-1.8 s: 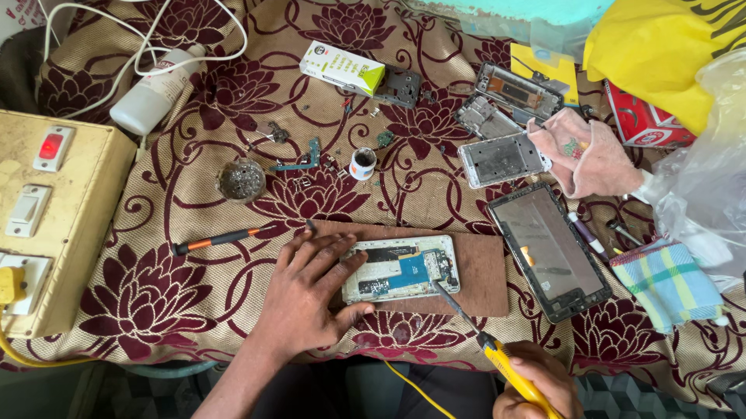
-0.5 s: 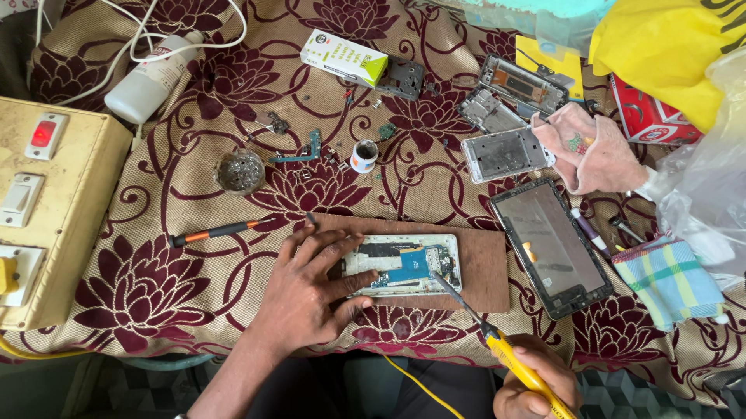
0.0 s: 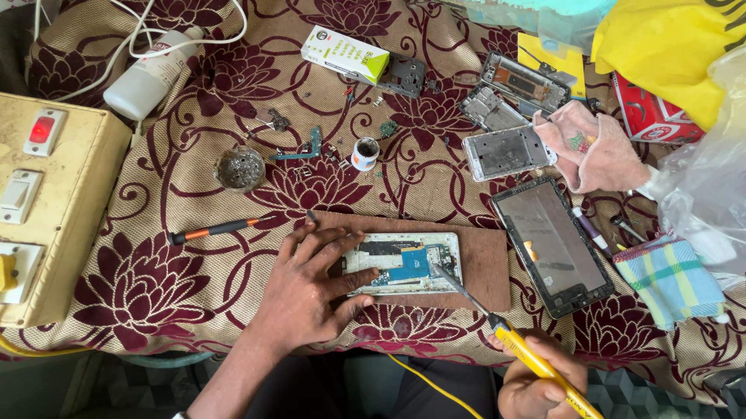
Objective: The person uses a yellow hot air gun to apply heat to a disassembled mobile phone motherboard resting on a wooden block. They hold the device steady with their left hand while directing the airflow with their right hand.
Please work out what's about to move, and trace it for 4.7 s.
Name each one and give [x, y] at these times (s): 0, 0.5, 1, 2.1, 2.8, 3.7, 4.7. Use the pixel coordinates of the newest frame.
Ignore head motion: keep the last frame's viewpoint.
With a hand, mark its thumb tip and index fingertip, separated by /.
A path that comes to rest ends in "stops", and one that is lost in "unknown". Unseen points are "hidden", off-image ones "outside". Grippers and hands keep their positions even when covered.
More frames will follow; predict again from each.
yellow soldering iron: [515, 343] [502, 350] [511, 351] [497, 359] [486, 363] [485, 363] [465, 370]
right hand: [560, 386]/[542, 341] [550, 385]/[532, 343] [552, 390]/[540, 347] [534, 393]/[523, 349] [521, 403]/[507, 354] [515, 402]/[504, 354] [492, 411]/[481, 361]

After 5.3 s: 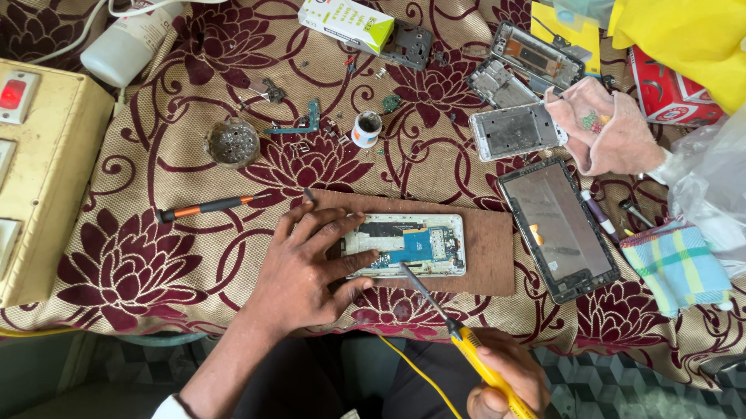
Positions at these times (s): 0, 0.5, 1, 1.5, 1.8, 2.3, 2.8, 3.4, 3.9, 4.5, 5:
yellow soldering iron: [472, 351] [490, 345] [495, 352] [483, 347] [480, 348] [497, 346] [502, 346] [498, 335] [471, 339] [458, 335] [458, 332]
right hand: [497, 385]/[489, 343] [528, 387]/[518, 340] [529, 398]/[521, 348] [517, 397]/[507, 342] [512, 392]/[501, 341] [532, 388]/[521, 340] [534, 390]/[525, 340] [518, 378]/[522, 333] [460, 373]/[478, 335] [440, 370]/[462, 334] [440, 360]/[462, 326]

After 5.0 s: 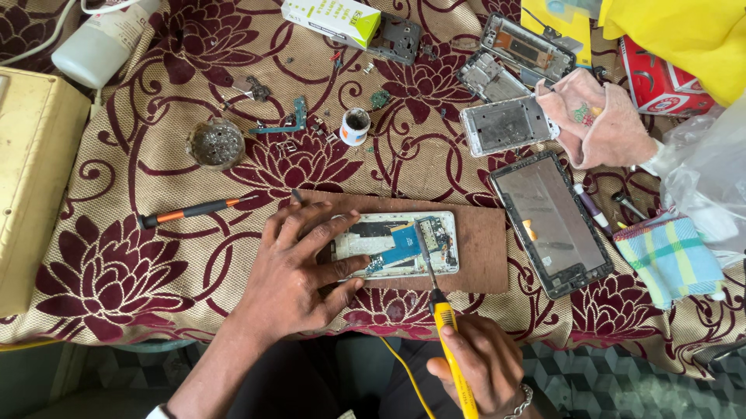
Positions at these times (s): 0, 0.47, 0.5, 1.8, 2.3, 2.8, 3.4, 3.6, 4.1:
yellow soldering iron: [449, 331] [494, 325] [494, 325] [492, 326] [496, 320] stops
right hand: [432, 360]/[453, 325] [501, 363]/[516, 322] [501, 363]/[515, 322] [505, 359]/[513, 322] [509, 354]/[519, 316] [513, 357]/[520, 317] stops

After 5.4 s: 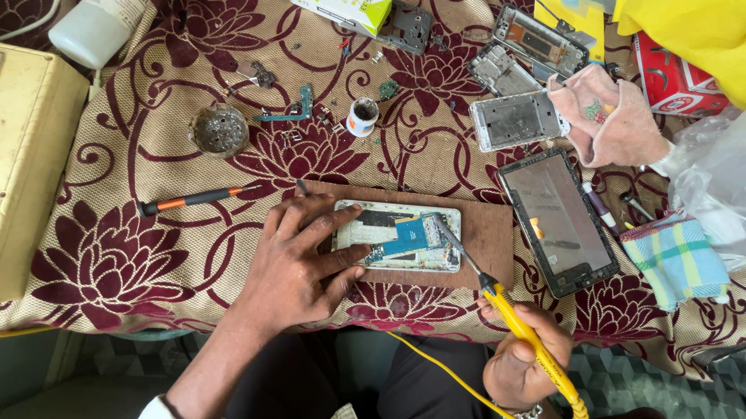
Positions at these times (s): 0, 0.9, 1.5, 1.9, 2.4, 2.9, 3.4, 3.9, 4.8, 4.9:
yellow soldering iron: [507, 310] [508, 311] [501, 314] [504, 312] [500, 312] [498, 311] [491, 323] [520, 298] [536, 274] [537, 274]
right hand: [522, 352]/[530, 310] [524, 354]/[531, 311] [522, 355]/[527, 313] [526, 353]/[532, 312] [521, 353]/[527, 312] [514, 350]/[522, 309] [502, 357]/[514, 320] [555, 320]/[540, 292] [579, 282]/[537, 266] [580, 284]/[538, 267]

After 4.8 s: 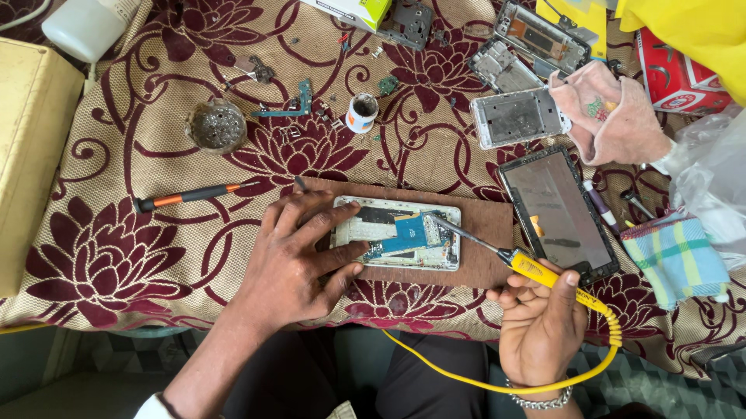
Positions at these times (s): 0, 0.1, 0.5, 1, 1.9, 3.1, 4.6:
right hand: [579, 280]/[537, 263] [581, 281]/[539, 264] [585, 282]/[542, 263] [583, 283]/[551, 266] [578, 281]/[541, 265] [585, 281]/[551, 271] [579, 286]/[542, 267]

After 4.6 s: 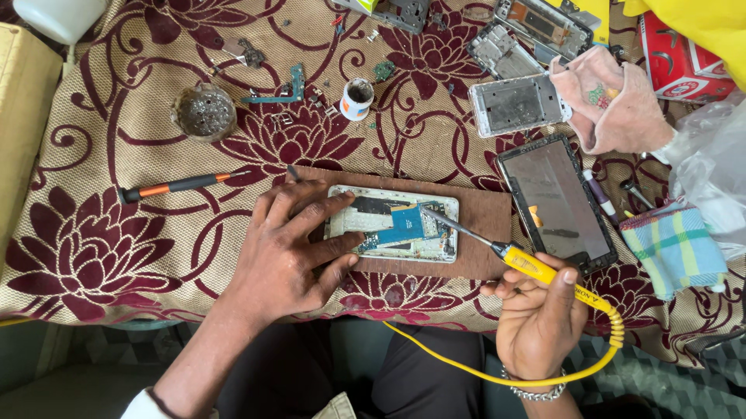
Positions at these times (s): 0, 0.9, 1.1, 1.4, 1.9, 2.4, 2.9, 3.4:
yellow soldering iron: [530, 267] [540, 281] [535, 275] [531, 267] [536, 267] stops
right hand: [577, 277]/[539, 257] [584, 285]/[557, 271] [580, 281]/[548, 266] [577, 278]/[542, 259] [583, 279]/[547, 258] stops

